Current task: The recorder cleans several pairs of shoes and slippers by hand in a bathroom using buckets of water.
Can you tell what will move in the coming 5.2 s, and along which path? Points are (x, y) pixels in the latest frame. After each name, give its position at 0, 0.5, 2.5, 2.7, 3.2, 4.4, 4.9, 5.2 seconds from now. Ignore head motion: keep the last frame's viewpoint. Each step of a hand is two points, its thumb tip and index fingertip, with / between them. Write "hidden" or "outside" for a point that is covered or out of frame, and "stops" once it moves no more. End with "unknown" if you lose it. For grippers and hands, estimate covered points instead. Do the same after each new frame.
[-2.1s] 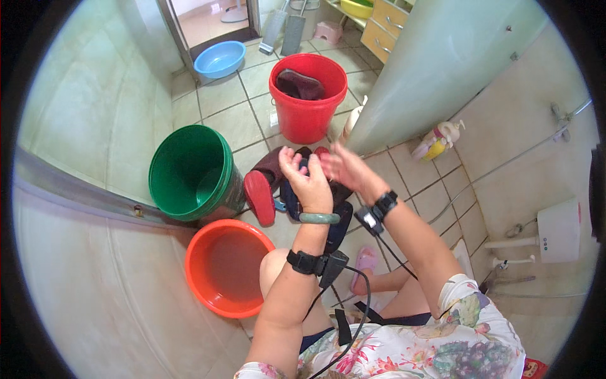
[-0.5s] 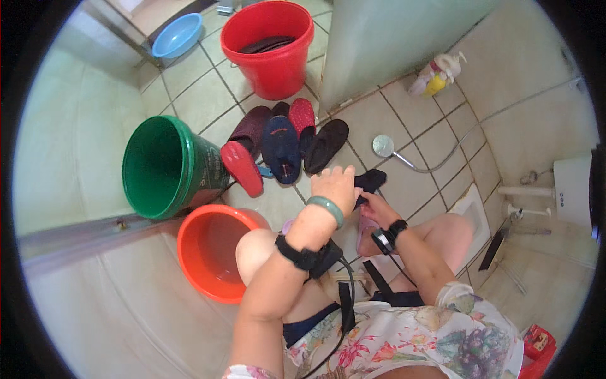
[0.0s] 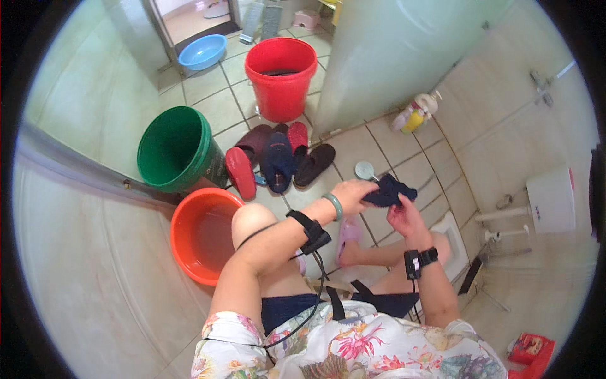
navy slipper with orange sole: (389, 191) (380, 189) (370, 187) (368, 181) (348, 177) (373, 187) (376, 188) (371, 204)
left hand: (366, 209)/(375, 186) (359, 183)/(359, 178) (349, 174)/(334, 161) (347, 165)/(325, 156) (354, 173)/(359, 172) (371, 163)/(366, 172) (368, 167)/(368, 175) (376, 160)/(372, 164)
right hand: (400, 195)/(396, 197) (425, 187)/(415, 189) (391, 198)/(397, 192) (404, 193)/(405, 187) (372, 197)/(381, 179) (391, 166)/(389, 161) (383, 168)/(387, 157) (384, 181)/(390, 172)

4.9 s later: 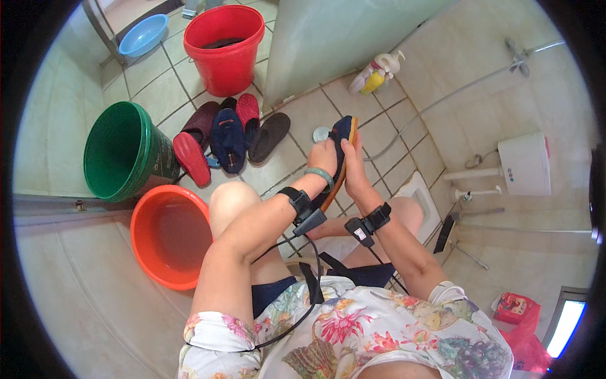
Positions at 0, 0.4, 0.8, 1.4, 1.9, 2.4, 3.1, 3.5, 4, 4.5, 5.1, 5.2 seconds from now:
navy slipper with orange sole: (339, 161) (333, 177) (333, 179) (354, 154) (340, 141) (339, 145) (341, 160) (334, 179) (332, 180) (350, 150) (322, 194) (316, 199)
left hand: (327, 138)/(329, 146) (337, 130)/(332, 134) (331, 128)/(335, 139) (349, 157)/(329, 159) (324, 150)/(322, 164) (330, 133)/(321, 139) (346, 164)/(335, 141) (345, 170)/(345, 162) (342, 167)/(332, 155) (346, 161)/(343, 159) (324, 167)/(308, 167) (314, 140)/(299, 135)
right hand: (345, 140)/(349, 126) (348, 154)/(353, 142) (340, 156)/(344, 138) (386, 139)/(380, 136) (363, 119)/(361, 112) (360, 130)/(363, 122) (377, 129)/(363, 128) (348, 153)/(342, 147) (348, 151)/(345, 145) (365, 145)/(350, 143) (320, 185)/(307, 187) (314, 194)/(303, 198)

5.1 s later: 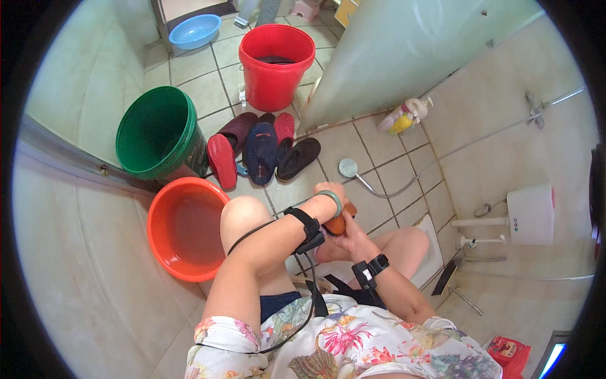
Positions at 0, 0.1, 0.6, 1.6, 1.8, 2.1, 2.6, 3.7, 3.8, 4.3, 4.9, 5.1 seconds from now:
navy slipper with orange sole: (339, 220) (332, 223) (299, 53) (266, 49) stops
dark brown slipper with yellow trim: (298, 159) (298, 159) (298, 159) (298, 159) (301, 156) (304, 155) (334, 196) (370, 188) (366, 189) (374, 195) (358, 197) (359, 199)
left hand: (350, 193)/(335, 191) (346, 166)/(333, 159) (267, 99)/(247, 91) (345, 170)/(349, 166) (339, 166)/(343, 161) (332, 155)/(335, 153) (347, 166)/(332, 161) (347, 172)/(332, 168) (342, 167)/(325, 171) (348, 169)/(338, 173) (353, 186)/(337, 182) (355, 181)/(340, 182)
right hand: (342, 210)/(329, 210) (335, 217)/(324, 219) (328, 55)/(304, 63) (292, 177)/(295, 185) (287, 175)/(290, 179) (304, 179)/(301, 180) (337, 208)/(329, 209) (406, 165)/(392, 170) (405, 164)/(391, 169) (408, 174)/(396, 181) (379, 164)/(369, 175) (382, 159)/(374, 170)

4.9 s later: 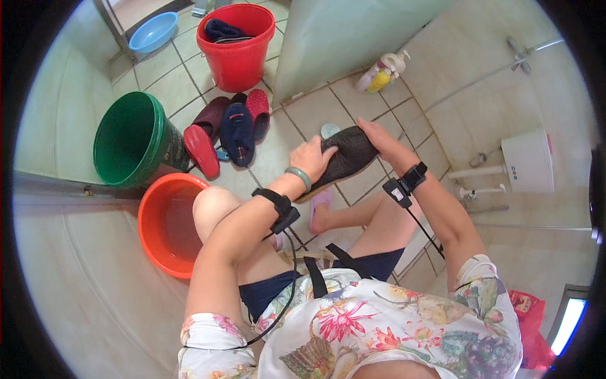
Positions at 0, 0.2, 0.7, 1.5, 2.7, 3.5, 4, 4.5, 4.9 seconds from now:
dark brown slipper with yellow trim: (339, 160) (341, 162) (346, 161) (347, 159) (335, 148) (324, 144) (363, 121) (361, 130) (361, 132)
left hand: (334, 150)/(317, 148) (336, 144)/(321, 148) (338, 153)/(328, 143) (351, 164)/(353, 143) (342, 122)/(342, 110) (339, 114)/(330, 104) (352, 152)/(337, 118) (354, 152)/(349, 142) (348, 147)/(343, 137)
right hand: (359, 123)/(351, 136) (361, 117)/(355, 130) (379, 124)/(354, 122) (374, 118)/(356, 119) (352, 112)/(340, 108) (351, 85)/(333, 96) (409, 70)/(387, 70) (407, 81)/(384, 80) (410, 89)/(388, 86)

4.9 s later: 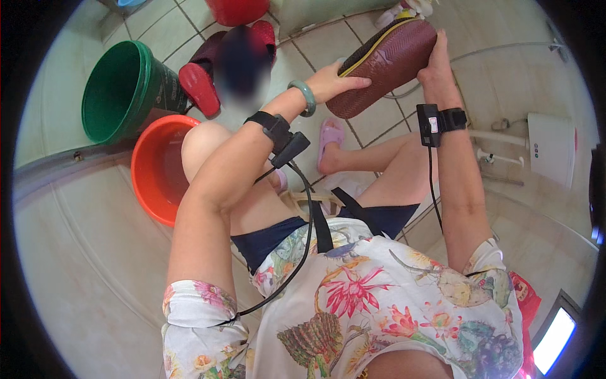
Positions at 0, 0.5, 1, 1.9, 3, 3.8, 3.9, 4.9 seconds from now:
dark brown slipper with yellow trim: (383, 66) (378, 59) (370, 71) (343, 60) (317, 74) outside stops
left hand: (366, 81)/(360, 71) (329, 55)/(345, 63) (367, 63)/(347, 35) (345, 39)/(340, 34) (321, 49)/(295, 38) (246, 13)/(213, 12) (248, 14)/(216, 13) (285, 30)/(270, 22)
right hand: (443, 30)/(416, 23) (446, 31)/(420, 19) (421, 24)/(397, 21) (352, 44)/(335, 46) (332, 84)/(317, 86) outside outside/(259, 11) (259, 79)/(265, 75)

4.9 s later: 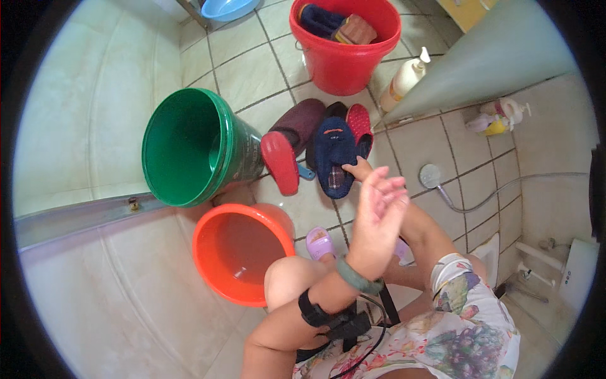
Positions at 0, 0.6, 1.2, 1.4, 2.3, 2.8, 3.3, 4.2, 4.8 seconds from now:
navy slipper with orange sole: (334, 156) (465, 225) (474, 276) (462, 260) (462, 295) (461, 281) (433, 274) (436, 272) (451, 263)
left hand: (408, 201)/(392, 169) (435, 197)/(416, 180) (437, 231)/(442, 221) (427, 211)/(431, 208) (434, 237)/(444, 212) (423, 236)/(429, 214) (405, 232)/(404, 211) (408, 223)/(403, 200) (427, 193)/(448, 193)
right hand: (345, 166)/(352, 160) (459, 210)/(460, 195) (514, 203)/(493, 198) (499, 204)/(482, 202) (496, 252)/(482, 237) (478, 266)/(476, 250) (441, 270)/(449, 250) (453, 257)/(457, 237) (482, 242)/(475, 227)

